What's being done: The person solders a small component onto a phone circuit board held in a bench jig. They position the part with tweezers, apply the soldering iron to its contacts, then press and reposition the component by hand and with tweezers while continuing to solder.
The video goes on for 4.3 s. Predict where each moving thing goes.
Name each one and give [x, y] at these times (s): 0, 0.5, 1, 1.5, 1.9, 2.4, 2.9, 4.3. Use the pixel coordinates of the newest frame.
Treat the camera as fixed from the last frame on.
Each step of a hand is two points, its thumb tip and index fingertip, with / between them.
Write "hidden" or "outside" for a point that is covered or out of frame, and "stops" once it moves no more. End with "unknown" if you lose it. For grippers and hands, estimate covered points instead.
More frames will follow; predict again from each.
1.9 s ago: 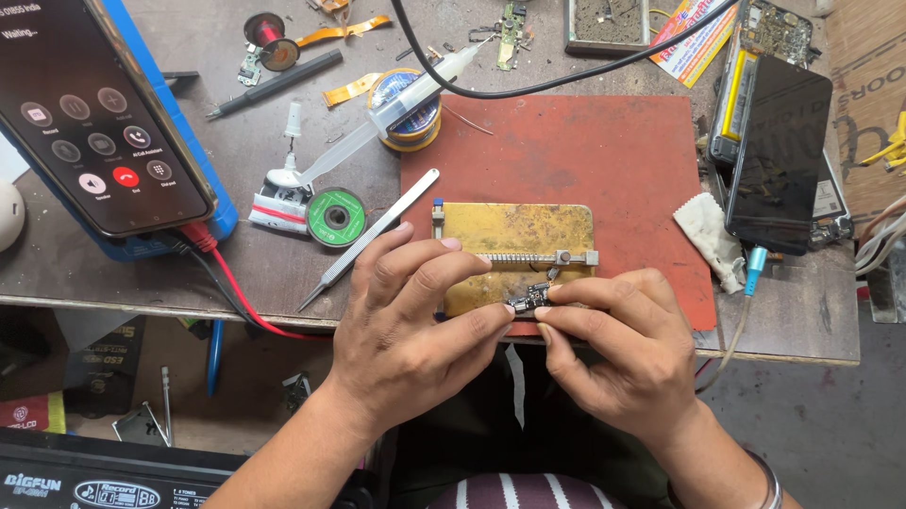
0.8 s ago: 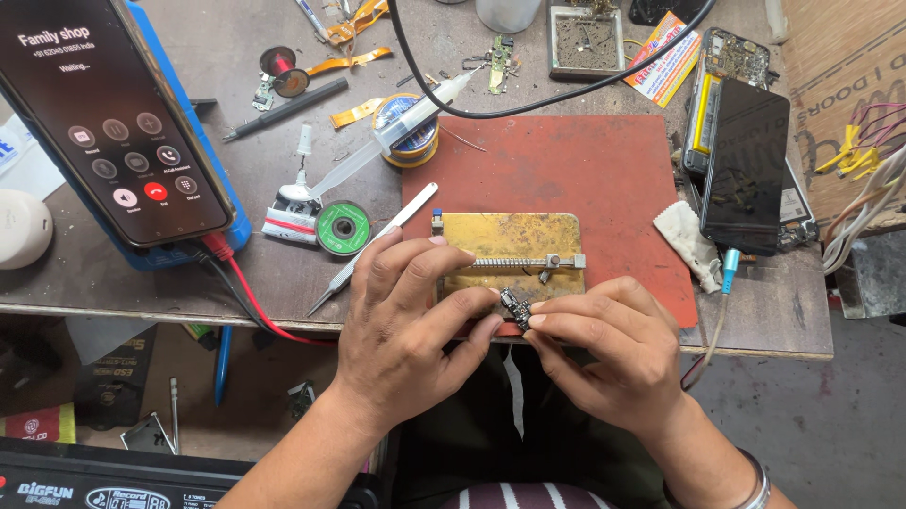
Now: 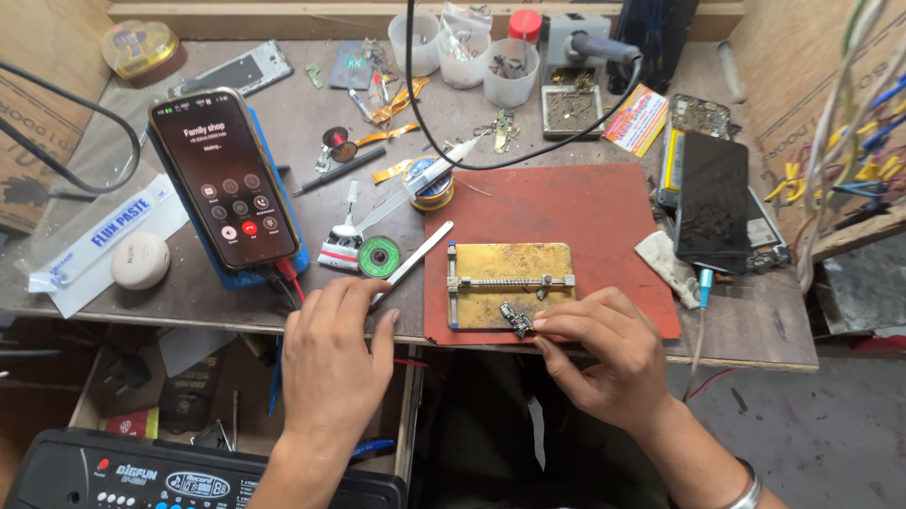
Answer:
small black circuit board: [517, 321] [511, 322] [528, 331] [547, 341] [555, 344] [565, 344] [566, 343] [558, 342]
silver metal tweezers: [409, 264] [393, 294] [346, 354] [399, 381] [443, 340] [460, 379] [462, 380] [455, 370]
left hand: [392, 314]/[380, 285] [367, 324]/[341, 317] [395, 388]/[361, 332] [461, 423]/[426, 380] [503, 345]/[469, 334] [519, 359]/[487, 355] [523, 358]/[494, 355] [516, 352]/[487, 349]
right hand: [542, 336]/[544, 321] [538, 332]/[542, 314] [555, 340]/[561, 322] [571, 347]/[579, 333] [581, 352]/[588, 337] [589, 360]/[602, 350] [583, 366]/[590, 354] [563, 370]/[578, 354]

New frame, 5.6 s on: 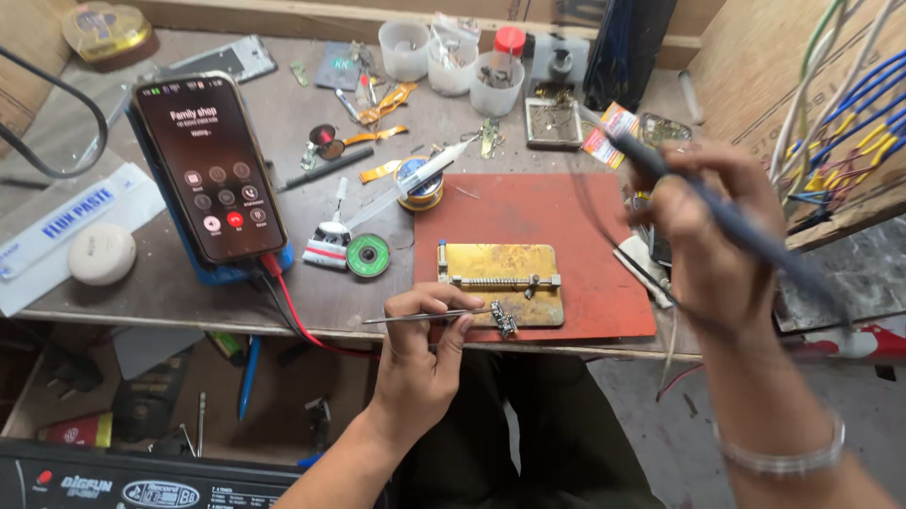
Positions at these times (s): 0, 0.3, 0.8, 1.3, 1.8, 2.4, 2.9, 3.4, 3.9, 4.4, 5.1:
silver metal tweezers: [423, 315] [424, 325] [420, 344] stops
blue-grey soldering iron: [715, 209] [656, 341] [617, 362] [620, 356] stops
left hand: [467, 319]/[442, 308] [468, 325]/[439, 310] [469, 335]/[438, 327] stops
right hand: [678, 205]/[681, 174] [609, 315]/[607, 282] [554, 354]/[565, 331] [556, 349]/[568, 334] [566, 356]/[563, 327] [558, 363]/[561, 329] [556, 360]/[554, 328] stops

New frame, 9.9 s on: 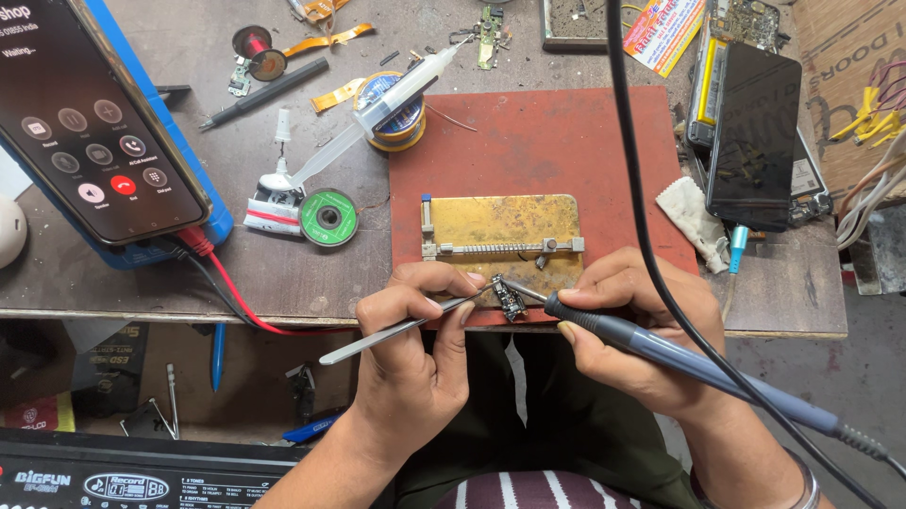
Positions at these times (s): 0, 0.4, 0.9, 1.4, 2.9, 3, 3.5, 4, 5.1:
blue-grey soldering iron: [668, 355] [670, 354] [669, 355] [670, 361] [665, 365] [665, 365] [667, 364] [665, 365] [670, 375]
right hand: [575, 333]/[571, 301] [574, 334]/[572, 302] [573, 333]/[572, 298] [573, 336]/[570, 307] [566, 334]/[569, 303] [566, 335]/[569, 303] [566, 335]/[567, 307] [564, 334]/[570, 305] [569, 345]/[575, 318]

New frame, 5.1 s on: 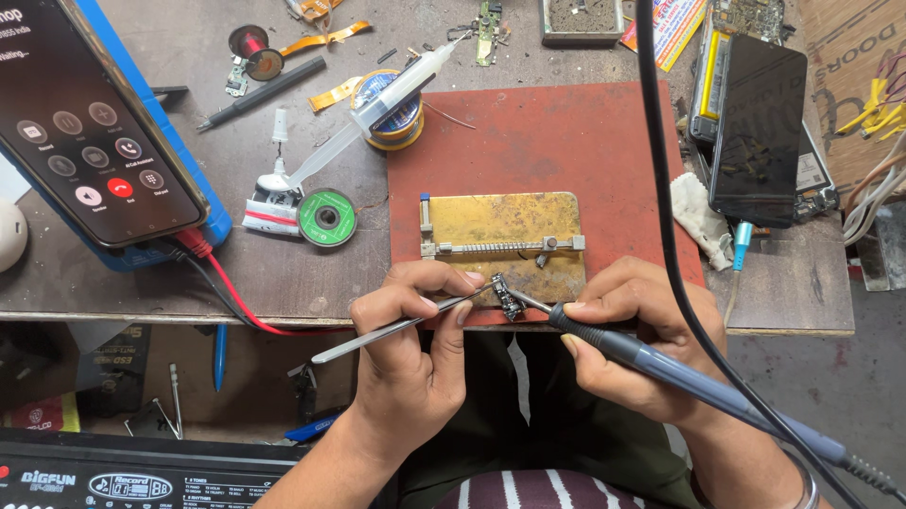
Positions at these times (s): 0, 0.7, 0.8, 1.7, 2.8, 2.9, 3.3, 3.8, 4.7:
silver metal tweezers: hidden [401, 325] [401, 325] [401, 325] [398, 324] [397, 323] [392, 322] [378, 308] [361, 298]
blue-grey soldering iron: [672, 372] [672, 371] [671, 371] [665, 370] [661, 368] [657, 374] [658, 372] [674, 343] [677, 307]
right hand: [571, 342]/[576, 316] [572, 341]/[577, 314] [572, 342]/[577, 315] [568, 339]/[571, 311] [566, 337]/[570, 310] [563, 336]/[572, 312] [564, 331]/[572, 306] [567, 291]/[572, 264] [562, 253]/[571, 229]

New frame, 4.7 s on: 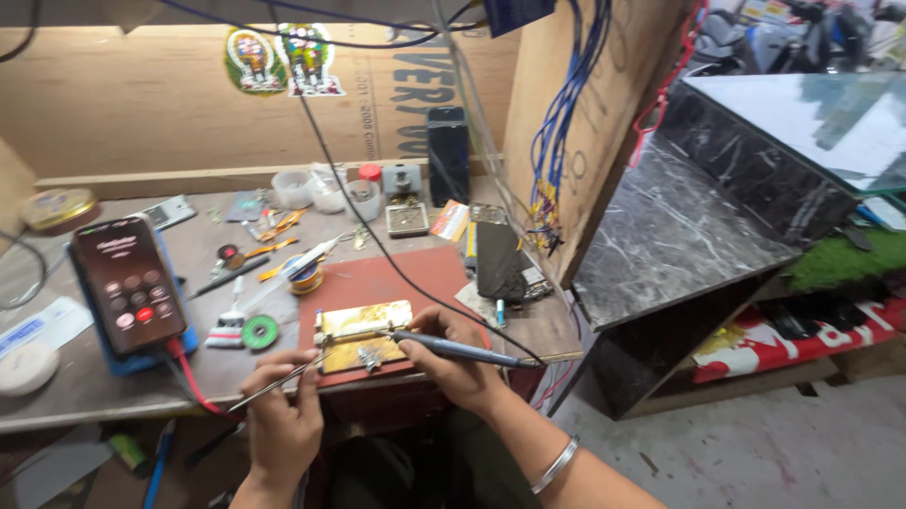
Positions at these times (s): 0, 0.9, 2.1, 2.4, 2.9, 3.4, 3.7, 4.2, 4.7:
silver metal tweezers: [275, 383] [263, 377] [268, 379] [268, 379] [262, 379] [253, 381] [229, 395] [259, 399] [268, 405]
blue-grey soldering iron: [453, 349] [459, 267] [410, 194] [421, 145] [401, 175] [395, 179] stops
left hand: [315, 365]/[286, 365] [306, 335]/[265, 328] [307, 372]/[280, 361] [309, 369]/[283, 358] [304, 370]/[276, 358] [296, 370]/[266, 362] [276, 371]/[246, 364] [278, 371]/[281, 365] [281, 378]/[283, 364]
right hand: [404, 345]/[412, 333] [414, 273]/[422, 261] [392, 198]/[398, 191] [393, 158]/[408, 146] [388, 192]/[400, 160] [392, 336]/[387, 312] [379, 365]/[369, 330] [371, 381]/[362, 346] [384, 348]/[384, 335]

